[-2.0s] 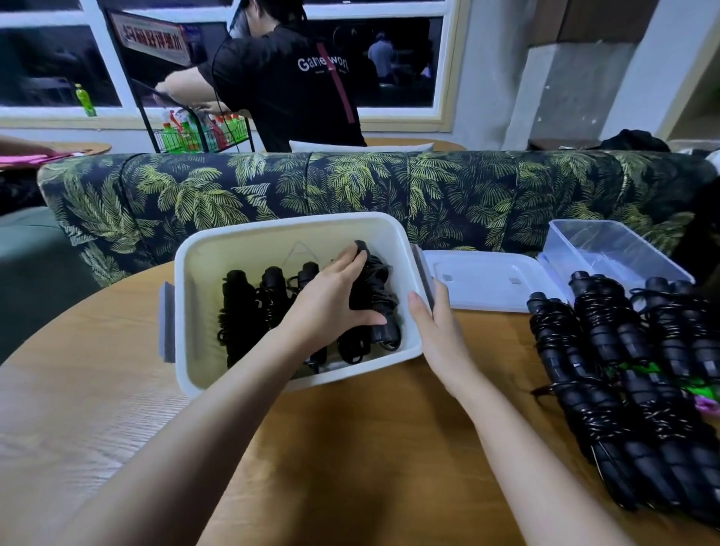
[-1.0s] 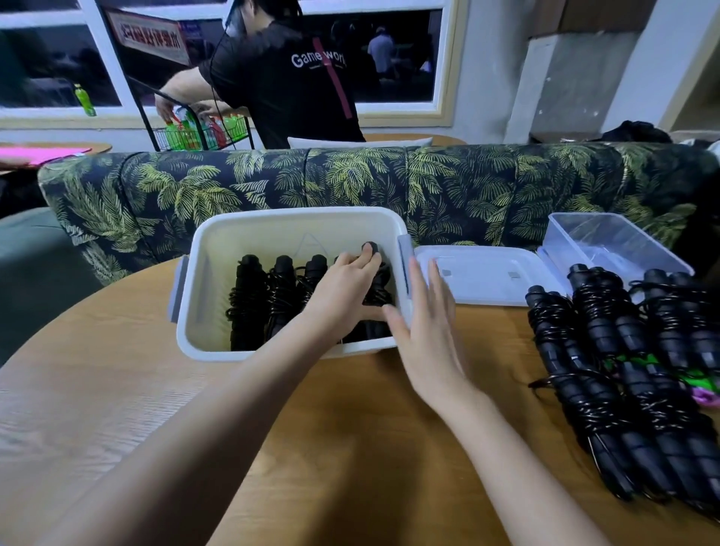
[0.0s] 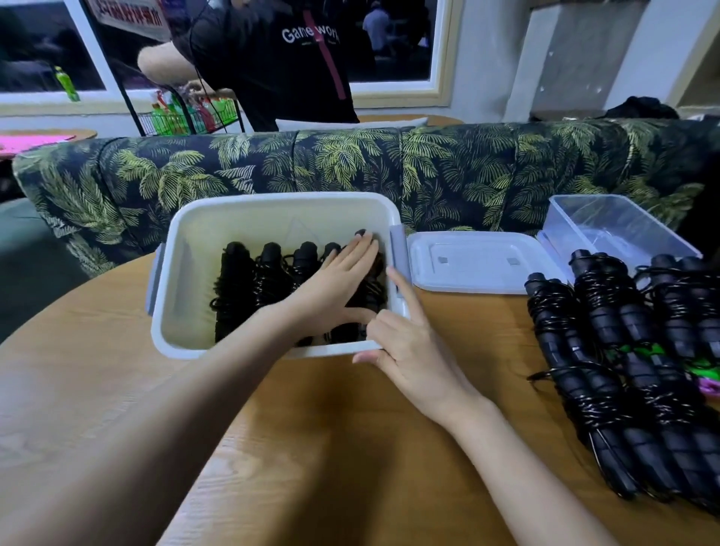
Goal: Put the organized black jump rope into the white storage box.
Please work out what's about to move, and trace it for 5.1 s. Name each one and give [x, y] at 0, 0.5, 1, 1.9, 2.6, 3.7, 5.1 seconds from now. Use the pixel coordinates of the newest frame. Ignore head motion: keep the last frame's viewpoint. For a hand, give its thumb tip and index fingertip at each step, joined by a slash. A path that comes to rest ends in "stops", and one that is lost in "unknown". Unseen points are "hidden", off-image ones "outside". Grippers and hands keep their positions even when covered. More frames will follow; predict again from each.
white storage box: [279, 276] [280, 285] [282, 279] [393, 290] [396, 292] [418, 299] [428, 279]
black jump rope: [371, 286] [374, 289] [375, 290] [518, 305] stops
black jump rope: [610, 428] [610, 428] [610, 428] [610, 428] [592, 399] [321, 288] [362, 273]
left hand: [378, 314]/[371, 237] [368, 330]/[370, 236] [372, 321]/[374, 240] [390, 322]/[372, 326] [402, 324]/[365, 347] [346, 306]/[344, 293] [400, 305]/[362, 245]
right hand: [355, 338]/[383, 347] [363, 352]/[388, 358] [361, 347]/[386, 357] [529, 333]/[530, 296] [563, 403]/[591, 352] [329, 291]/[330, 263] [598, 386]/[630, 344]

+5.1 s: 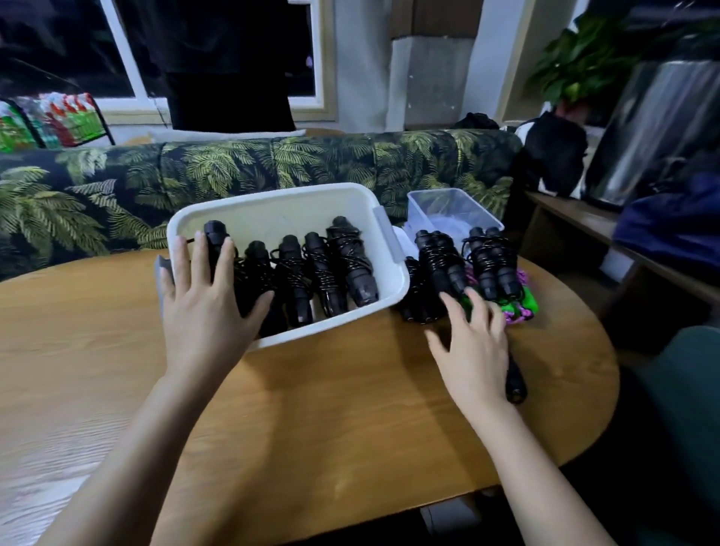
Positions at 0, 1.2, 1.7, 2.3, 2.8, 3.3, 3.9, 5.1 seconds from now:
white storage box: [287, 265] [295, 265] [298, 279] [292, 270] [253, 264] stops
black jump rope: [218, 265] [208, 266] [195, 281] [200, 275] [173, 265] [169, 264] [166, 271] [153, 274]
black jump rope: [495, 351] [268, 265] [275, 277] [259, 271] [223, 262] stops
black jump rope: [442, 263] [442, 263] [442, 263] [442, 263] [442, 263] [436, 260] [284, 247] [286, 262]
left hand: [265, 291]/[220, 241] [242, 281]/[224, 243] [286, 257]/[282, 230] [281, 288]/[266, 253] [247, 278]/[225, 245] [251, 277]/[226, 246] [251, 280]/[230, 247] [292, 286]/[290, 259]
right hand: [430, 330]/[447, 294] [253, 268]/[275, 233] [287, 261]/[280, 246] [307, 336]/[351, 336] [392, 251]/[396, 237] [423, 269]/[450, 243] [278, 256]/[291, 218] [315, 309]/[350, 309]

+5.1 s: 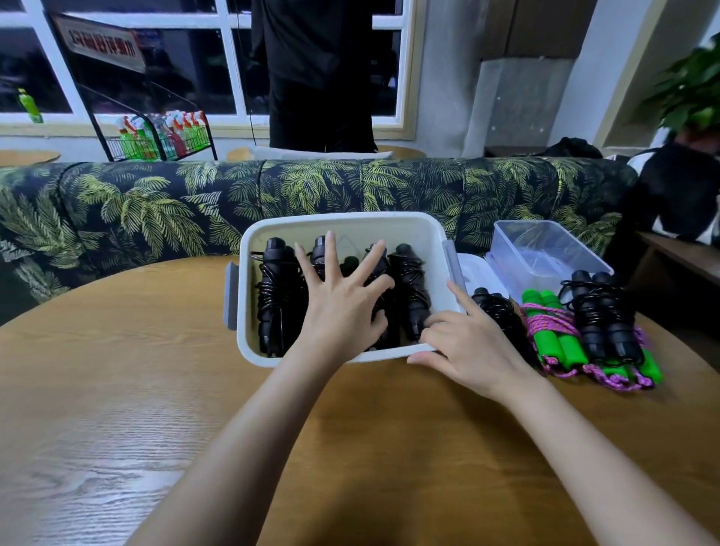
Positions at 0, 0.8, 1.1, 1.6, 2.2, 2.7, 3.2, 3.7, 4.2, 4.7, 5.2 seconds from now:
white storage box: [347, 288] [336, 289] [330, 289] [329, 287] [332, 289] [330, 289] [333, 290] [329, 287] [320, 285] stops
black jump rope: [377, 290] [353, 277] [351, 276] [347, 276] [340, 279] [342, 281] [349, 281] [344, 285] [352, 280] stops
black jump rope: [503, 321] [503, 321] [498, 318] [502, 269] [386, 277] [380, 279] [390, 286] [375, 282] stops
left hand: [379, 314]/[379, 286] [364, 307]/[356, 272] [365, 286]/[352, 268] [364, 284]/[350, 268] [359, 289]/[349, 269] [368, 287]/[349, 274] [384, 289]/[364, 257] [390, 316]/[380, 275] [405, 298]/[385, 268] [409, 296]/[388, 268] [408, 304]/[389, 274]
right hand: [405, 344]/[436, 347] [478, 311]/[472, 297] [466, 335]/[504, 304] [488, 277]/[513, 251] [371, 299]/[403, 249] [372, 295]/[394, 235] [411, 348]/[423, 343] [407, 345]/[428, 349] [493, 319]/[491, 294] [582, 316]/[634, 288] [540, 313]/[580, 298]

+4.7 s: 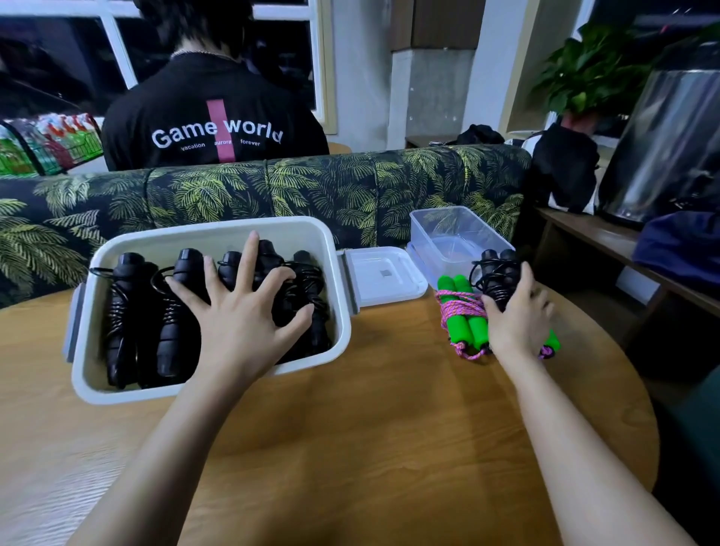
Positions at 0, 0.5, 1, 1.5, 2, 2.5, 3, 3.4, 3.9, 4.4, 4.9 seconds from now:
white storage box: [212, 308] [213, 312] [215, 309] [231, 311] [232, 321] stops
black jump rope: [273, 290] [274, 295] [271, 289] [284, 278] stops
black jump rope: [502, 284] [494, 293] [495, 290] [457, 282] [416, 381] [360, 473] [334, 498] [333, 507] [336, 497] [344, 534] outside
left hand: [309, 305]/[287, 277] [309, 314]/[288, 283] [306, 311]/[288, 279] [305, 284]/[305, 266] [332, 350]/[343, 379] [371, 467]/[365, 426] [341, 480]/[345, 450] [328, 494]/[342, 445] [324, 510]/[308, 409] [330, 535]/[331, 480] outside/[306, 532]
right hand: [488, 297]/[527, 265] [450, 300]/[484, 280] [468, 311]/[483, 277] [438, 313]/[458, 264] [405, 430]/[406, 353] outside/[364, 427] [381, 435]/[376, 409] [338, 449]/[352, 444] [360, 452]/[367, 453] [342, 498]/[359, 488] [310, 481]/[264, 488]

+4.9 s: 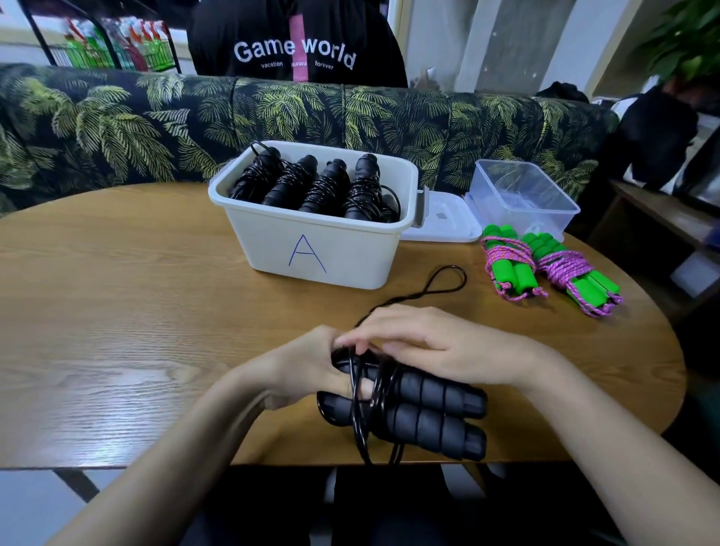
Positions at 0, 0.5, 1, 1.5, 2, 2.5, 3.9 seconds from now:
black jump rope: [399, 405] [402, 374] [388, 342] [278, 267] [349, 336] [316, 260] [345, 342]
left hand: [373, 398]/[371, 379] [379, 383]/[383, 341] [356, 347]/[356, 307] [279, 267]/[246, 254] [323, 331]/[315, 295] [294, 260]/[287, 264] [340, 348]/[318, 320]
right hand: [379, 342]/[343, 338] [409, 275]/[398, 280] [367, 311]/[358, 302] [353, 359]/[372, 355] [371, 264]/[362, 256] [378, 318]/[374, 306] [370, 343]/[368, 308]

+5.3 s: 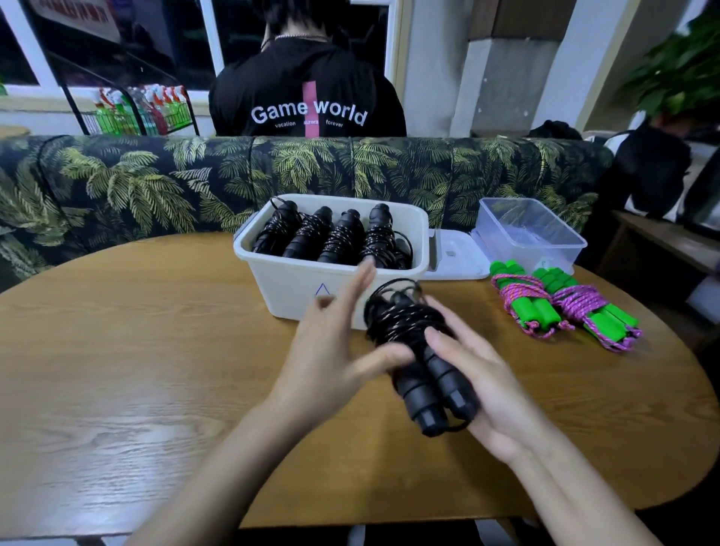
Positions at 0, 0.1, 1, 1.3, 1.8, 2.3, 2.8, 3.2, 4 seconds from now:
white storage box: [333, 261] [333, 261] [333, 261] [333, 261] [333, 261] [333, 261] [333, 261] [333, 261] [336, 281]
black jump rope: [379, 236] [379, 236] [379, 236] [383, 243] [380, 245] [379, 259] stops
black jump rope: [416, 355] [444, 314] [415, 227] [412, 229] [406, 240] [408, 252] [407, 250] [407, 255] [409, 261]
left hand: [414, 343]/[375, 257] [374, 289]/[347, 224] [372, 270]/[381, 249] [391, 255]/[390, 235] [380, 261]/[394, 239] [408, 226]/[414, 204] [405, 235]/[415, 219] [405, 247]/[418, 228] [405, 242]/[417, 225]
right hand: [426, 336]/[417, 295] [442, 290]/[446, 256] [407, 231]/[416, 182] [407, 231]/[416, 184] [402, 239]/[408, 198] [399, 255]/[411, 214] [401, 263]/[417, 270] [409, 269]/[415, 284] [403, 274]/[413, 295]

